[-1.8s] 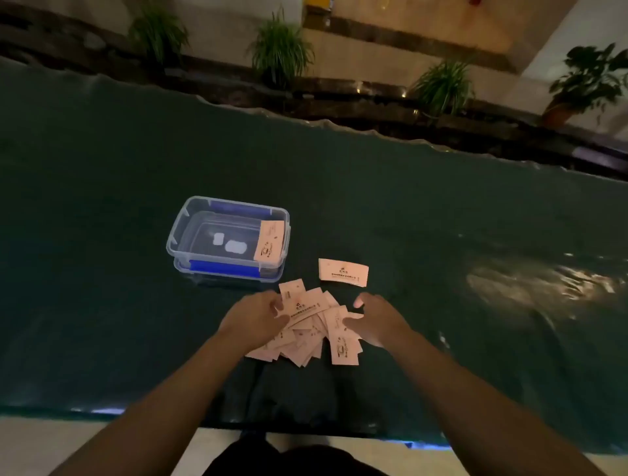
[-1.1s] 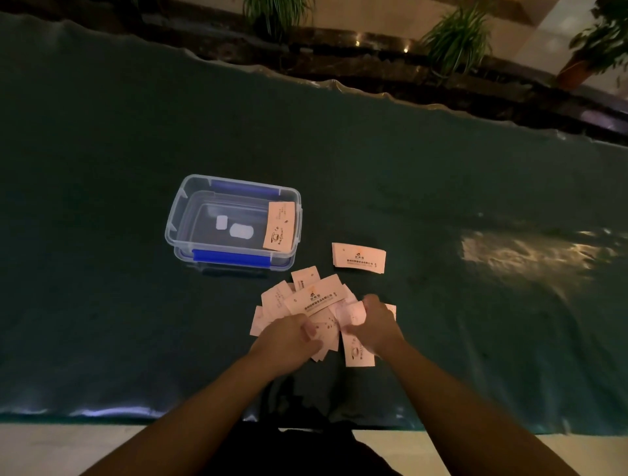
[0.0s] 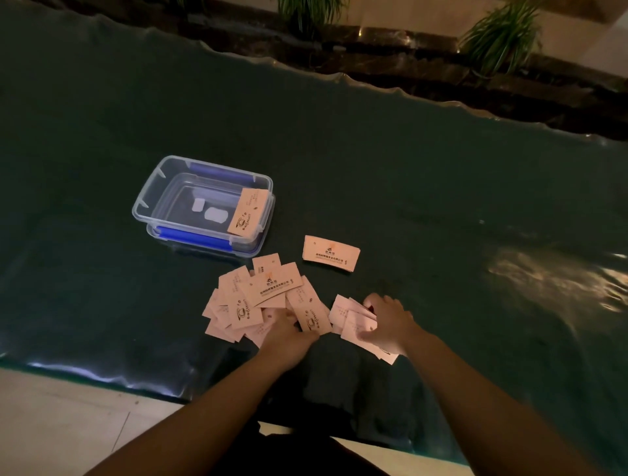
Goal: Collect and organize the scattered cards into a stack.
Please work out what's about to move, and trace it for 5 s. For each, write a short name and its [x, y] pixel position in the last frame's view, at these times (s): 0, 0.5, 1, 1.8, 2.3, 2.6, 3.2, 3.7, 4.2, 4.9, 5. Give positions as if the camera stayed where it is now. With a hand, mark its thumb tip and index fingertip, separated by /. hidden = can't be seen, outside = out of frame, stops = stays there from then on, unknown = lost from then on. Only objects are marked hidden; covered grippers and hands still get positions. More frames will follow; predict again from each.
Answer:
bunch of pink printed cards: [361, 328] [345, 303] [316, 298] [334, 330] [318, 295] [293, 277] [289, 286] [299, 296] [277, 296] [279, 299] [282, 302]
left hand: [315, 335]/[297, 313] [320, 330]/[304, 302] [317, 333]/[305, 303] [290, 301]/[288, 282] [266, 302]/[268, 268] [258, 280]/[253, 263] [271, 292]/[277, 276] [228, 297]/[223, 279] [245, 303]/[238, 289] [268, 305]/[265, 298] [275, 310]/[272, 294]
right hand: [359, 337]/[365, 311] [343, 296]/[345, 289] [316, 308]/[323, 292] [335, 333]/[335, 318] [317, 294]/[316, 282] [294, 276]/[295, 267] [287, 281]/[294, 275] [304, 293]/[306, 283] [281, 292]/[284, 283] [280, 295]/[287, 280] [282, 300]/[296, 274]

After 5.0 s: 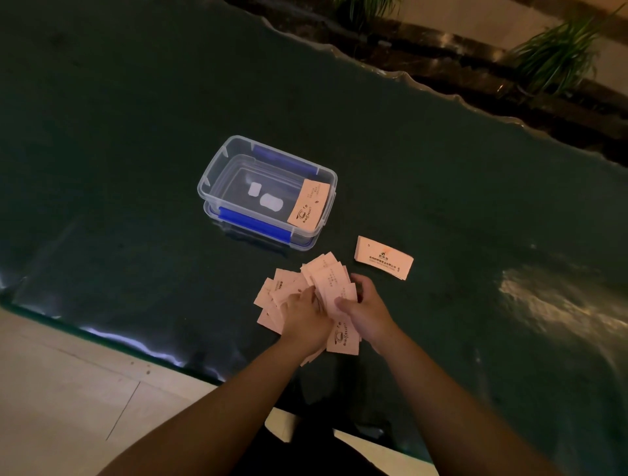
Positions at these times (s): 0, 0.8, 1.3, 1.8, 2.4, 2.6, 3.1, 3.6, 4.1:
bunch of pink printed cards: [336, 301] [364, 314] [374, 312] [365, 318] [364, 342] [361, 343] [393, 351] [373, 345] [361, 322]
left hand: [328, 308]/[325, 291] [313, 314]/[297, 281] [320, 338]/[303, 300] [321, 371]/[318, 330] [329, 358]/[331, 313] [340, 347]/[335, 307] [338, 365]/[331, 323] [343, 343]/[348, 339] [310, 317]/[298, 283]
right hand: [337, 299]/[350, 275] [366, 309]/[364, 299] [374, 307]/[371, 292] [365, 315]/[360, 302] [362, 344]/[358, 331] [357, 354]/[358, 331] [397, 349]/[393, 339] [383, 340]/[377, 333] [369, 318]/[367, 307]

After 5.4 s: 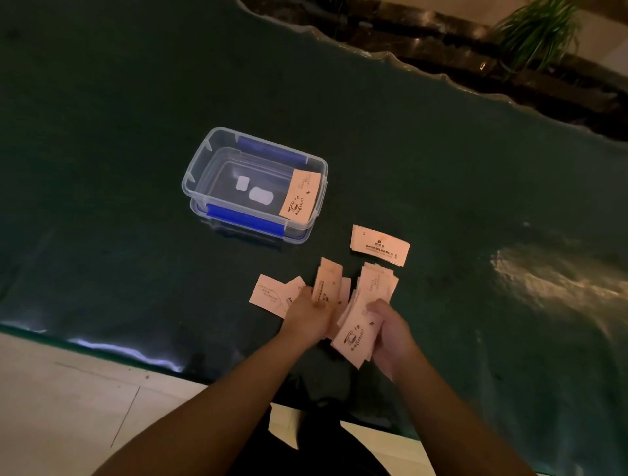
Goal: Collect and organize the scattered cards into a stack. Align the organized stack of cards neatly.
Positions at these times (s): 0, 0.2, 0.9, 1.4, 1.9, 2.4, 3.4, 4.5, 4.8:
bunch of pink printed cards: [365, 313] [357, 311] [347, 311] [335, 302] [339, 304] [358, 304] [358, 287] [394, 247] [392, 242]
left hand: [325, 306]/[323, 302] [340, 293]/[348, 306] [276, 305]/[258, 270] [300, 297]/[281, 261] [302, 285]/[303, 278] [303, 274]/[300, 267] [372, 274]/[354, 268] [401, 253]/[393, 246] [398, 237]/[382, 253]
right hand: [364, 310]/[363, 298] [358, 307]/[355, 292] [347, 305]/[352, 290] [335, 294]/[345, 282] [347, 294]/[351, 289] [363, 297]/[372, 283] [363, 276]/[365, 257] [412, 251]/[426, 243] [408, 239]/[423, 236]

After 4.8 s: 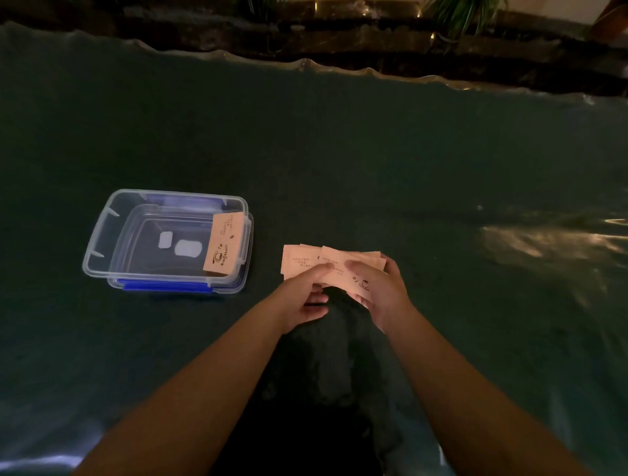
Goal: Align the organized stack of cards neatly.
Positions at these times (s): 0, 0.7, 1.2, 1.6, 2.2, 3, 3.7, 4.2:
bunch of pink printed cards: [333, 270] [331, 267] [331, 278] [325, 311] [305, 333] [293, 317] stops
left hand: [334, 266]/[327, 282] [324, 252]/[281, 248] [321, 263]/[292, 258] [317, 303]/[295, 286] [313, 322]/[277, 270] [303, 355]/[292, 292] [302, 363]/[277, 274] [305, 350]/[291, 285]
right hand: [347, 265]/[366, 254] [346, 260]/[359, 257] [348, 273]/[349, 272] [339, 300]/[346, 303] [303, 369]/[303, 331] [276, 355]/[297, 289] [277, 363]/[308, 280] [275, 349]/[306, 274]

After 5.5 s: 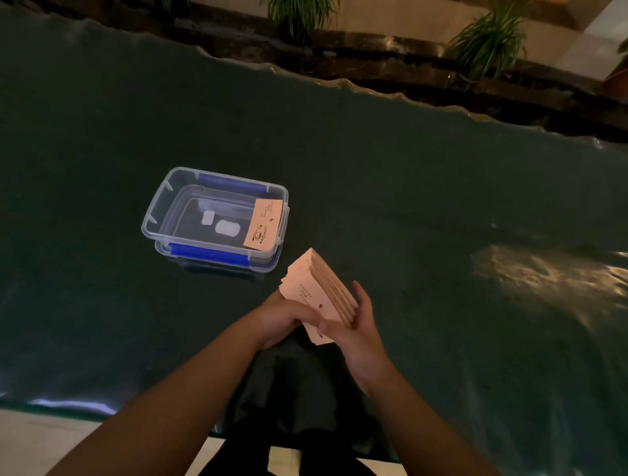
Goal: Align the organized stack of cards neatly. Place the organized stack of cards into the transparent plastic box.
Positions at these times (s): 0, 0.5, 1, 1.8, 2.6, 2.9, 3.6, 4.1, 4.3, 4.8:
bunch of pink printed cards: [318, 294] [337, 306] [326, 312] [324, 313] [326, 312] [325, 308] [288, 265] [217, 205] [197, 197] [216, 212]
left hand: [320, 326]/[328, 293] [318, 332]/[317, 281] [311, 344]/[303, 280] [314, 339]/[300, 280] [315, 337]/[303, 288] [313, 340]/[305, 292] [283, 266]/[274, 243] [206, 207]/[212, 194] [190, 191]/[196, 184] [214, 197]/[215, 199]
right hand: [316, 331]/[346, 282] [342, 338]/[359, 283] [336, 345]/[366, 286] [333, 344]/[356, 290] [337, 342]/[350, 301] [335, 346]/[345, 303] [311, 276]/[316, 238] [225, 207]/[233, 202] [200, 195]/[209, 192] [215, 202]/[226, 208]

